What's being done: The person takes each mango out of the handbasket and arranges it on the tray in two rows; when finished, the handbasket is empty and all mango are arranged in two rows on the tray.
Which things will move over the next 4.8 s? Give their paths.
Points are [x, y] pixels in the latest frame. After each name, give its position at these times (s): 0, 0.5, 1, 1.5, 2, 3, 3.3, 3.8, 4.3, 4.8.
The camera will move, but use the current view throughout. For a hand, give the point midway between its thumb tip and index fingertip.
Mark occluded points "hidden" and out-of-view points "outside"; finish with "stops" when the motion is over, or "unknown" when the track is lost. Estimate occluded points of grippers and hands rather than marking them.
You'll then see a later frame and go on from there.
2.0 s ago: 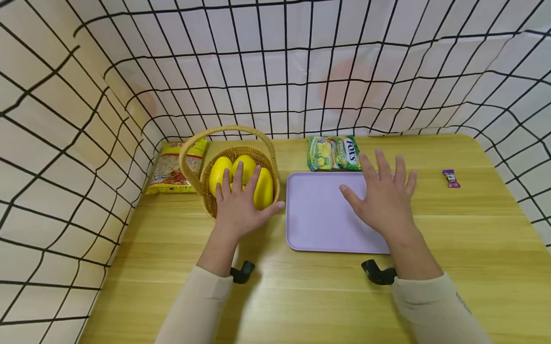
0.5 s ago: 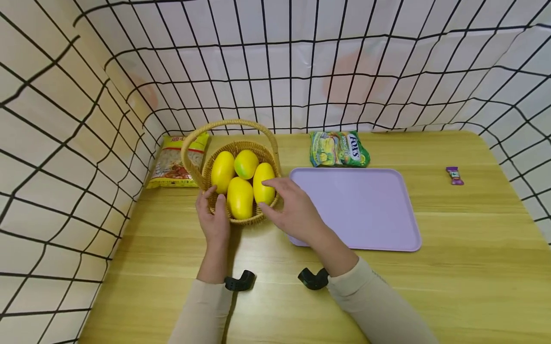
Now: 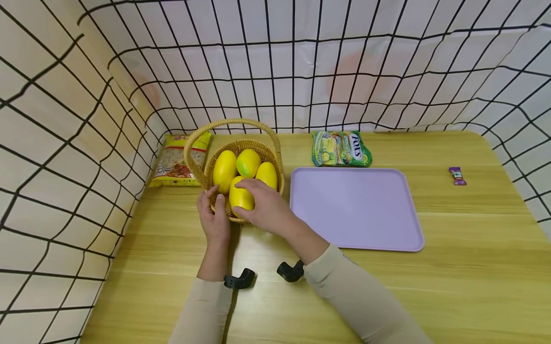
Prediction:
yellow mango: [241, 196] [240, 196] [239, 195] [238, 193] [237, 193] [256, 191] [282, 178] [319, 170] [320, 164] [307, 174]
right hand: [239, 197] [237, 195] [237, 197] [237, 197] [237, 197] [261, 191] [289, 184] [326, 178] [325, 171] [311, 176]

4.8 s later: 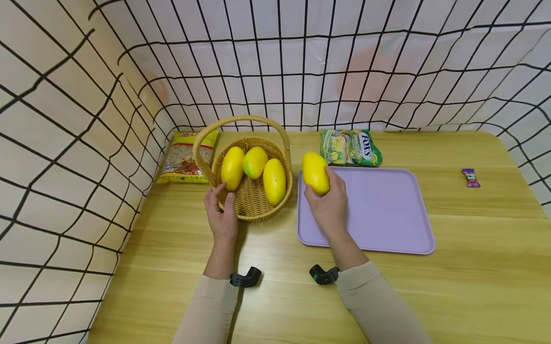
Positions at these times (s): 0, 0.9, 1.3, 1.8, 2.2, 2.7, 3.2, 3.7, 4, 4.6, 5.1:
right hand: [319, 176] [316, 182] [316, 181] [317, 181] [318, 176] [266, 180] [249, 167] [250, 165] [251, 165] [251, 164] [255, 159]

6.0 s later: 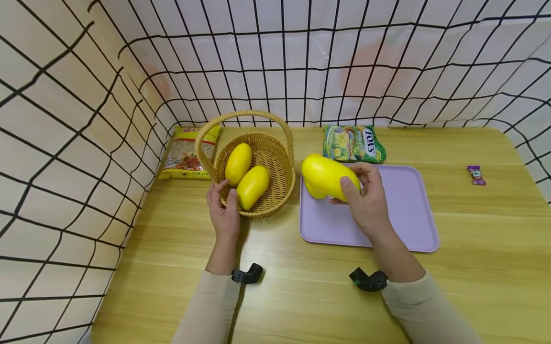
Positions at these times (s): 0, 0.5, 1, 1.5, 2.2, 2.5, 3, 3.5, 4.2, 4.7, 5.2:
yellow mango with green tip: [331, 178] [378, 168] [385, 172] [382, 175] [382, 176] [383, 176] [386, 176] [389, 180] stops
right hand: [348, 172] [383, 167] [386, 169] [383, 170] [381, 173] [381, 173] [382, 167] [298, 197] [251, 192] stops

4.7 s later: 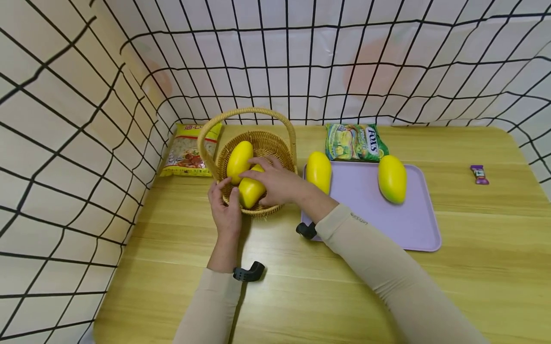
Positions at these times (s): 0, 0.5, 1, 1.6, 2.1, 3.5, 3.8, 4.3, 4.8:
yellow mango: [252, 186] [252, 186] [252, 186] [254, 186] [264, 176] [319, 221] [317, 218] stops
right hand: [254, 189] [255, 188] [254, 188] [252, 180] [267, 164] [321, 200] stops

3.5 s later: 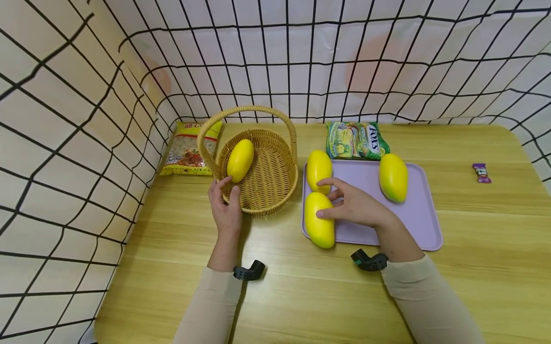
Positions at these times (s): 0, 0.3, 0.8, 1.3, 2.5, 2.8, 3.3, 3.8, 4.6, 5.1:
right hand: [321, 198] [319, 196] [319, 195] [318, 198] [296, 203] [260, 188] [249, 152] [241, 137] [241, 145] [240, 148]

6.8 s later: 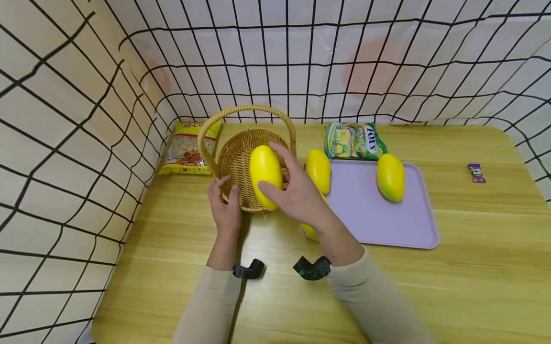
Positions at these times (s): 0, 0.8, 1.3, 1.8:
yellow mango: [266, 177] [362, 199] [391, 215] [390, 220]
right hand: [268, 162] [363, 186] [391, 201] [391, 204]

